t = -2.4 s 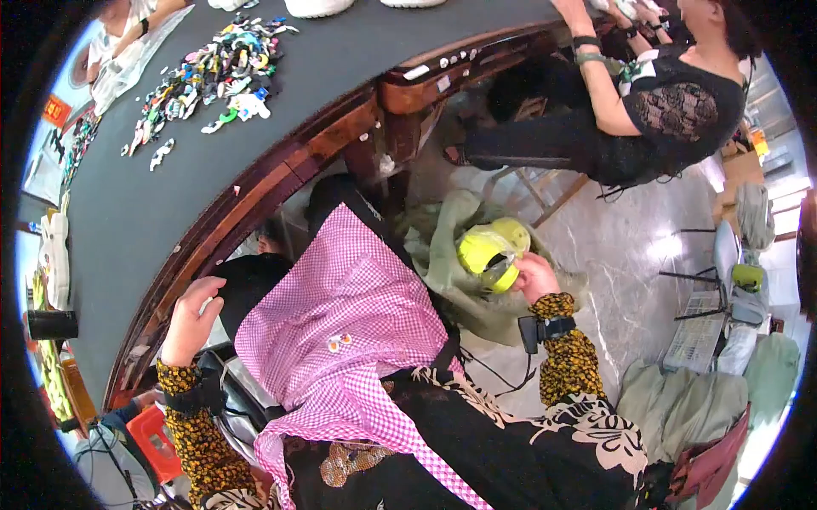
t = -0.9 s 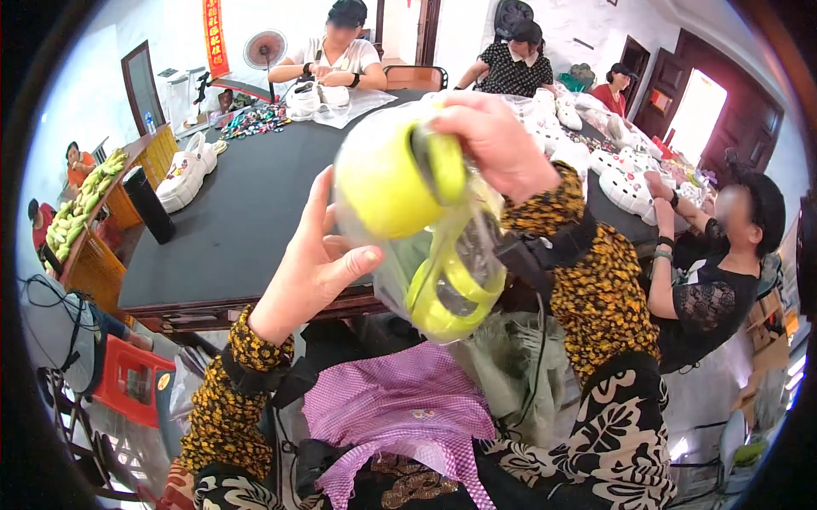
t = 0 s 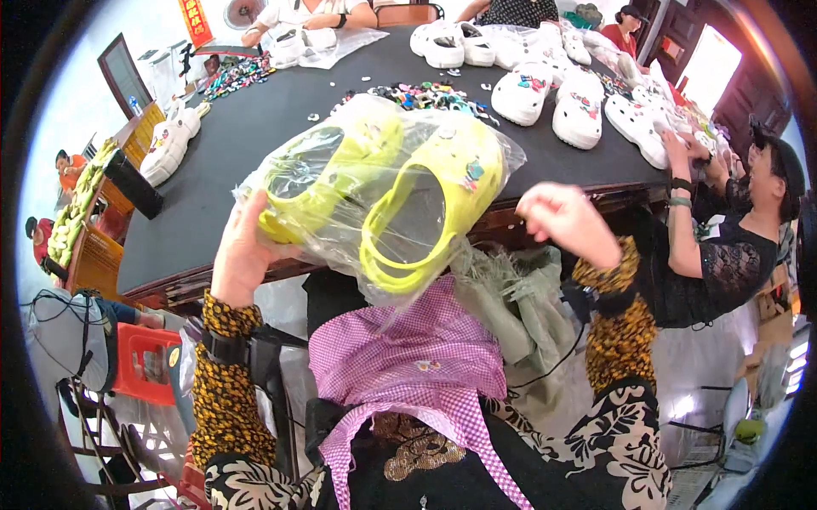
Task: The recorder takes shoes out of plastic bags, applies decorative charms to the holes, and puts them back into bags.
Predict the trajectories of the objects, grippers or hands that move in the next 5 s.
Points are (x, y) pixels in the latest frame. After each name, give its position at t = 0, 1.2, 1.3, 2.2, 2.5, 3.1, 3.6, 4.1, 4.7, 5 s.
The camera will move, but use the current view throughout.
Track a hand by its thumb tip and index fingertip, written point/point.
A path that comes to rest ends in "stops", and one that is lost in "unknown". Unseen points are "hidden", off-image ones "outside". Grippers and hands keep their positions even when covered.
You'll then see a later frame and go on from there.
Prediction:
lime clog with teal charm: (434, 201) (438, 214) (439, 212) (357, 178) (321, 176) (308, 180) (314, 155) (314, 155) (342, 162) (355, 178)
lime clog with pink charms: (332, 170) (337, 187) (339, 187) (271, 172) (256, 194) (246, 192) (260, 193) (260, 193) (282, 201) (306, 239)
clear plastic bag: (383, 201) (386, 235) (384, 230) (299, 187) (251, 200) (214, 205) (213, 204) (233, 189) (259, 197) (283, 206)
green woven sack: (517, 312) (564, 331) (566, 332) (508, 371) stops
left hand: (263, 194)/(278, 183) (278, 200)/(286, 191) (282, 197)/(292, 191) (255, 234)/(277, 214) (228, 228)/(251, 212) (250, 275)/(234, 233) (257, 272)/(237, 231) (268, 250)/(253, 221) (222, 266)/(220, 226) (215, 208)/(205, 181)
right hand: (523, 213)/(520, 212) (618, 331)/(618, 328) (624, 324)/(622, 321) (427, 180)/(408, 159) (380, 152)/(363, 136) (345, 197)/(327, 145) (369, 116)/(361, 67) (320, 185)/(309, 163) (342, 206)/(341, 188) (397, 261)/(397, 232)

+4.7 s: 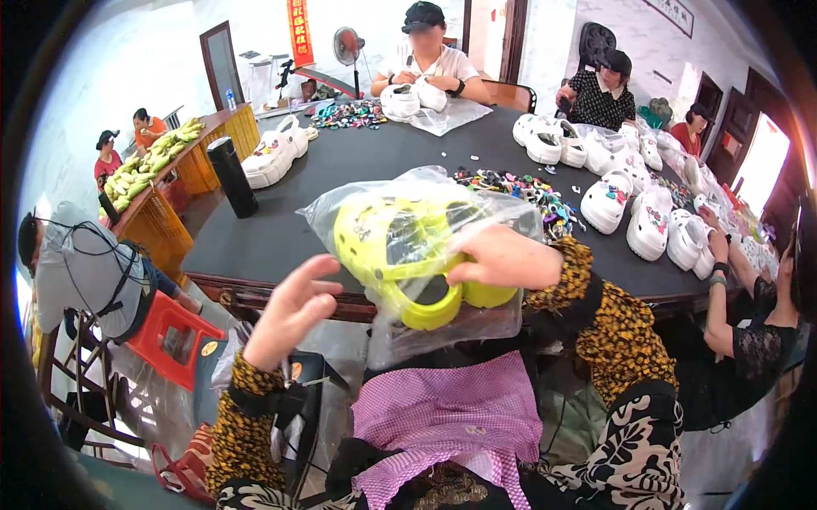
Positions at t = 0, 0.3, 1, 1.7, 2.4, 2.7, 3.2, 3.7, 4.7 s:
lime clog with teal charm: (466, 240) (477, 257) (542, 294) (495, 289) (450, 283) (434, 262) (428, 258) stops
lime clog with pink charms: (396, 255) (415, 298) (501, 351) (591, 236) (389, 229) (384, 210) (396, 200) stops
clear plastic bag: (421, 258) (429, 268) (432, 288) (397, 261) (407, 299) stops
left hand: (329, 297)/(330, 258) (328, 240)/(322, 210) (367, 231)/(365, 229) (317, 196)/(309, 174) (295, 245)/(297, 226) (353, 301)/(335, 244) (341, 253)/(350, 215) (444, 221)/(428, 235) (439, 230)/(425, 231)
right hand: (454, 277)/(453, 260) (494, 336)/(498, 312) (581, 369)/(598, 319) (693, 195)/(644, 198) (410, 235)/(395, 239) (369, 224)/(354, 218) (551, 201)/(532, 193) (586, 229)/(577, 221) (579, 221)/(581, 209)

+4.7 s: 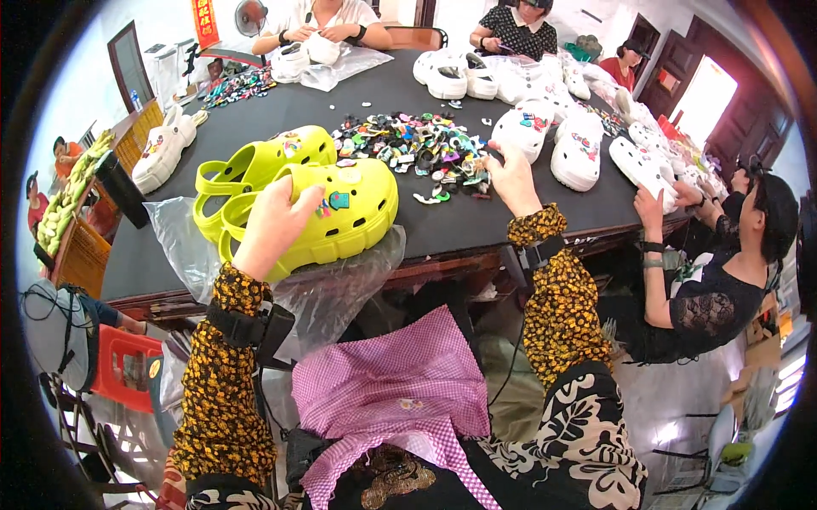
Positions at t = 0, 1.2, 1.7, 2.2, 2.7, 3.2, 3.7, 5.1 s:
pink sunglasses charm: hidden (490, 196) (490, 196) (495, 191) (498, 189) (500, 188) (503, 191) (349, 171)
left hand: (317, 189)/(306, 193) (313, 186)/(310, 185) (313, 186)/(313, 185) (312, 187)/(309, 187) (313, 186)/(312, 185) (312, 187)/(311, 187) (314, 189)/(314, 192) (325, 212)/(326, 210)
right hand: (489, 152)/(491, 139) (502, 188)/(503, 178) (497, 193)/(498, 186) (486, 198)/(491, 188) (502, 191)/(500, 183) (505, 192)/(505, 186) (513, 191)/(511, 182) (365, 185)/(349, 158)

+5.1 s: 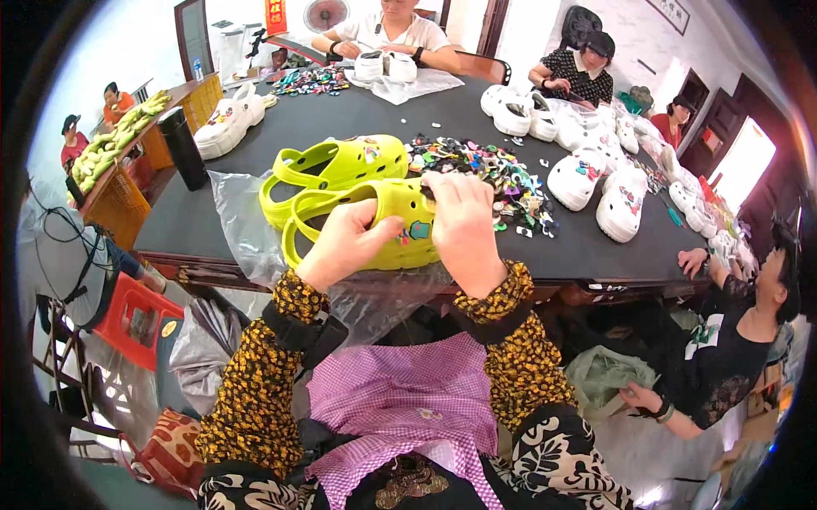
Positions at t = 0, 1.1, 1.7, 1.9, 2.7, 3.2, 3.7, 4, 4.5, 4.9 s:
pink sunglasses charm: (428, 190) (415, 199) (412, 200) (412, 201) (409, 202) (413, 197) (411, 199) stops
left hand: (395, 223)/(394, 220) (395, 222)/(393, 218) (399, 220)/(397, 215) (398, 221)/(395, 216) (400, 215)/(389, 219) (396, 215)/(406, 205) (396, 215)/(402, 214) (395, 215)/(398, 214) (394, 219)/(391, 222) (396, 212)/(393, 211)
right hand: (440, 206)/(430, 178) (429, 211)/(423, 197) (430, 221)/(418, 202) (429, 226)/(417, 202) (421, 224)/(409, 205) (437, 214)/(417, 194) (441, 232)/(427, 233) (438, 232)/(424, 237) (438, 230)/(413, 226) (418, 233)/(419, 238)

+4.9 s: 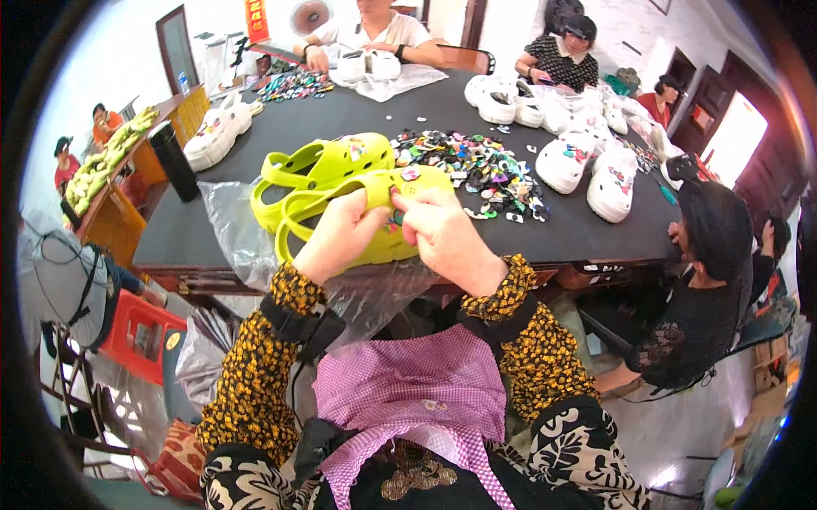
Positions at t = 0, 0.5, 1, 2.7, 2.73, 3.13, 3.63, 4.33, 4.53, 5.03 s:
pink sunglasses charm: (396, 196) (389, 185) (385, 184) (388, 183) (388, 184) (393, 187) (397, 187) (404, 195) (408, 197) (413, 200)
green lettering charm: hidden hidden hidden hidden hidden (510, 204) (456, 139) (435, 32) (358, 130) (357, 151)
left hand: (387, 210)/(385, 209) (325, 160)/(318, 149) (324, 149)/(322, 159) (332, 167)/(321, 184) (332, 167)/(321, 184) (337, 169)/(325, 183) (331, 172)/(329, 174) (339, 182)/(327, 166) (343, 186)/(328, 166) (347, 190)/(331, 166)
right hand: (410, 229)/(411, 234) (573, 184)/(558, 181) (588, 172)/(576, 167) (516, 213)/(516, 208) (513, 218)/(514, 212) (517, 203)/(513, 201) (463, 135)/(447, 129) (440, 27)/(422, 19) (368, 123)/(359, 126) (364, 143)/(368, 148)

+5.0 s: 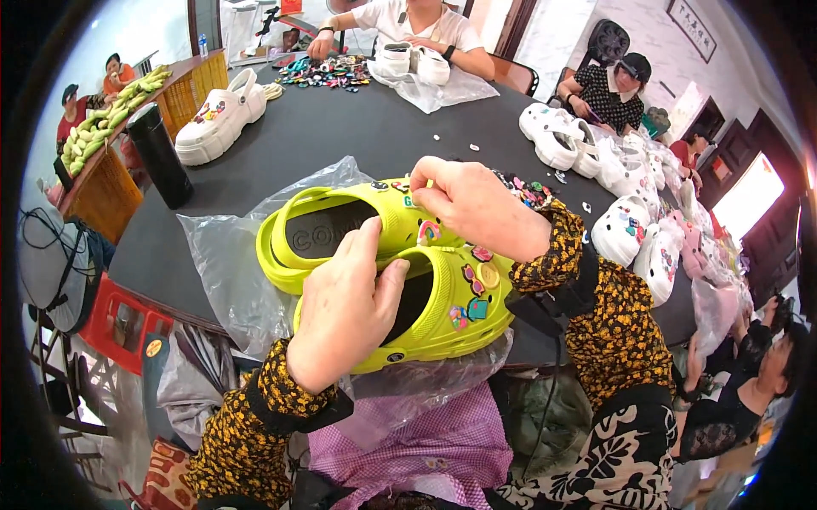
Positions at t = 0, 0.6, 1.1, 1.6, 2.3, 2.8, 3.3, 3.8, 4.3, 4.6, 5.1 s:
lime clog with teal charm: (421, 303) (420, 306) (419, 306) (416, 308) (417, 310) (416, 312) (412, 314) (419, 313) (422, 316) (411, 330) (399, 325)
lime clog with pink charms: (360, 227) (358, 230) (356, 230) (353, 231) (351, 231) (348, 232) (345, 234) (365, 232) (367, 231) (358, 233) (336, 238)
green lettering charm: (411, 200) (415, 198) (415, 199) (415, 202) (413, 206) (405, 219) (398, 227) (414, 213) (417, 219) hidden hidden
left hand: (398, 266)/(378, 225) (399, 268)/(379, 224) (402, 269)/(380, 228) (399, 271)/(380, 229) (398, 272)/(379, 233) (397, 275)/(380, 237) (387, 279)/(378, 239) (389, 278)/(375, 246) (388, 277)/(373, 257) (391, 273)/(381, 254) (387, 253)/(373, 207)
right hand: (424, 194)/(425, 197) (432, 193)/(426, 190) (430, 191)/(423, 188) (431, 192)/(427, 190) (437, 204)/(424, 199) (430, 230)/(411, 223) (423, 239)/(404, 236) (485, 213)/(450, 197) (470, 261)/(448, 237) (413, 295)/(395, 260) (409, 249)/(382, 225)

